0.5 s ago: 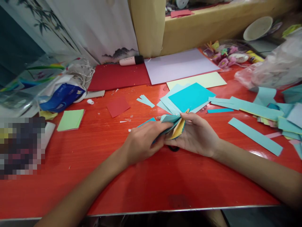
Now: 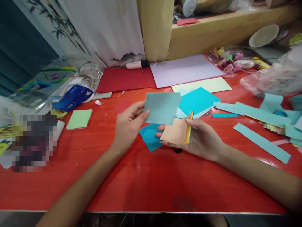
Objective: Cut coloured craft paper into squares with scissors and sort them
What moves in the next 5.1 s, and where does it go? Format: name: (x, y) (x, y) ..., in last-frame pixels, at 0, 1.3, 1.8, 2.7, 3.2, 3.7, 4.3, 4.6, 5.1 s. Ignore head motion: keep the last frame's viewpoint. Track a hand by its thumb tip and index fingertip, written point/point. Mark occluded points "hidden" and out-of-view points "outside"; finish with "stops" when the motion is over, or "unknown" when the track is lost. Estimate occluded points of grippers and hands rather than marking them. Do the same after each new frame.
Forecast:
stack of coloured paper squares: (176, 131) (177, 131) (179, 133) (177, 132) (178, 131) (178, 132) (183, 133) stops
light blue paper square: (162, 108) (111, 98) stops
left hand: (148, 109)/(150, 100) (104, 100)/(100, 94) (187, 158)/(190, 128) (181, 149)/(180, 134) (178, 144)/(181, 133) (176, 142)/(180, 134) (177, 145)/(184, 141) (180, 151)/(184, 140) (177, 145)/(183, 141)
right hand: (183, 118)/(169, 120) (184, 117)/(166, 119) (180, 122)/(175, 126) (180, 120)/(172, 124) (181, 118)/(175, 124) (181, 118)/(170, 123) (187, 128)/(172, 127) stops

